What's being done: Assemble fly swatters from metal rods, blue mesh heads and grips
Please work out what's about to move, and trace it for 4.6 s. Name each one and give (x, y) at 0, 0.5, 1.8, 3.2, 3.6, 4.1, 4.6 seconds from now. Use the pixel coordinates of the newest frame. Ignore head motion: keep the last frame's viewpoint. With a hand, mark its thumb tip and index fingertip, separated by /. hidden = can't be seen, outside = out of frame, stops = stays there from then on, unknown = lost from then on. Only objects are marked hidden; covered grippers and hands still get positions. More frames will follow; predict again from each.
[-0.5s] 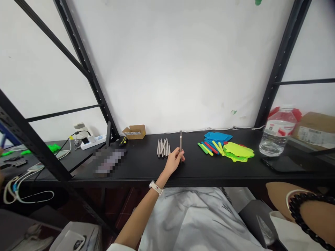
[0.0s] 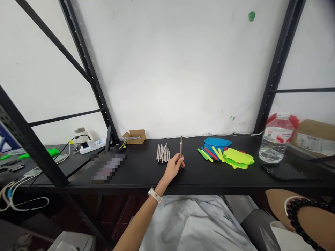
blue mesh swatter head: (216, 142) (216, 142) (221, 130) (178, 122) stops
smartphone: (109, 167) (109, 167) (109, 167) (109, 167) (112, 165) (126, 161) (142, 156)
left hand: (183, 158)/(185, 160) (183, 157)/(184, 159) (187, 160)/(188, 158) (183, 157)/(182, 154) (118, 168)/(97, 162) (131, 164)/(119, 160) (148, 158)/(134, 152)

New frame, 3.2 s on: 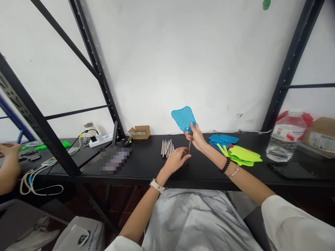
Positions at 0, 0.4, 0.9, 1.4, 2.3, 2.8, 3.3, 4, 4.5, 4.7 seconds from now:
metal rod: (189, 147) (189, 152) (187, 152) (188, 152) (191, 147) (193, 140) (190, 142) (189, 140) (189, 144) (189, 143)
blue mesh swatter head: (184, 118) (184, 118) (184, 119) (184, 119) (186, 116) (186, 111) (178, 116) (183, 113) stops
smartphone: (116, 160) (119, 158) (132, 154) (147, 151) stops
left hand: (188, 153)/(187, 149) (124, 161)/(105, 154) (137, 158)/(126, 153) (153, 153)/(140, 147) (197, 143)/(196, 146) (199, 139)/(193, 144) (196, 139)/(190, 145) (188, 135)/(188, 145) stops
right hand: (191, 122)/(191, 127) (190, 122)/(192, 127) (189, 122)/(192, 128) (189, 122)/(192, 128) (189, 122)/(194, 126) (190, 116)/(196, 120) (183, 119)/(189, 120) (187, 119)/(189, 120) (188, 123)/(188, 124) (188, 123)/(190, 125)

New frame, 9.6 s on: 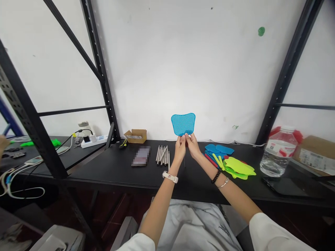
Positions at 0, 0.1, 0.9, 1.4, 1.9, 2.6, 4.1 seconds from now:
blue mesh swatter head: (183, 124) (185, 124) (184, 124) (208, 93) (184, 116) (178, 119) (184, 124)
left hand: (184, 136)/(187, 137) (185, 136)/(188, 138) (184, 142)/(185, 153) stops
right hand: (186, 134)/(185, 133) (187, 134)/(186, 134) (186, 134)/(182, 139) (204, 108)/(198, 115) (187, 125)/(191, 133) (183, 128)/(188, 134) (186, 134)/(184, 139)

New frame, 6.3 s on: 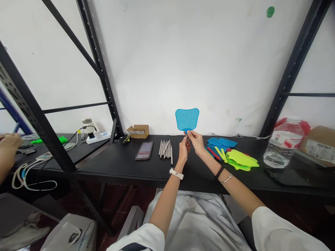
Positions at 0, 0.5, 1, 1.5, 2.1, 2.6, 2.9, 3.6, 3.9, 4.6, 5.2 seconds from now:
metal rod: (186, 146) (186, 146) (186, 145) (187, 145) (187, 146) (187, 145) (187, 145) (187, 145) (186, 145) (183, 143) (194, 131)
blue mesh swatter head: (187, 119) (187, 119) (188, 119) (187, 120) (187, 121) (189, 119) (189, 119) (189, 119) (189, 119) (182, 117) (196, 99)
blue handle grip: hidden hidden hidden hidden hidden hidden hidden (209, 142) (197, 140) (191, 151) (192, 152)
left hand: (186, 137)/(187, 147) (185, 136)/(186, 147) (186, 136)/(187, 146) (187, 137)/(187, 147) (187, 137)/(187, 147) (188, 137)/(188, 146) (188, 138)/(187, 147) (188, 138)/(187, 147) (187, 137)/(187, 147) (183, 134)/(184, 144) (194, 120)/(194, 130)
right hand: (188, 132)/(186, 136) (187, 132)/(185, 134) (191, 126)/(190, 122) (188, 109)/(186, 113) (188, 109)/(186, 114) (203, 116)/(199, 117) (208, 143)/(208, 143) (206, 137)/(207, 136) (197, 133)/(197, 131) (190, 147)/(190, 144) (184, 147)/(190, 150)

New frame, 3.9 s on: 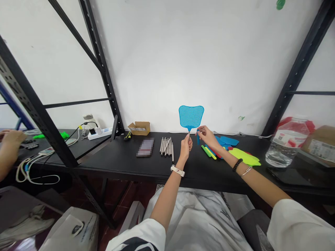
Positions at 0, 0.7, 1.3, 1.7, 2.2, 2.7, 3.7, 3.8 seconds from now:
metal rod: (188, 142) (185, 140) (196, 128) (190, 128) (190, 127) (190, 127) (191, 134) (192, 133)
blue mesh swatter head: (191, 116) (184, 114) (199, 95) (187, 96) (189, 93) (188, 93) (188, 103) (190, 104)
blue handle grip: (198, 137) (192, 148) stops
left hand: (189, 135)/(189, 144) (185, 132)/(185, 141) (197, 117)/(196, 127) (190, 116)/(191, 126) (190, 115)/(190, 126) (190, 115)/(190, 126) (191, 123)/(191, 134) (192, 124)/(192, 134)
right hand: (199, 130)/(199, 128) (191, 144)/(191, 141) (185, 145)/(192, 148) stops

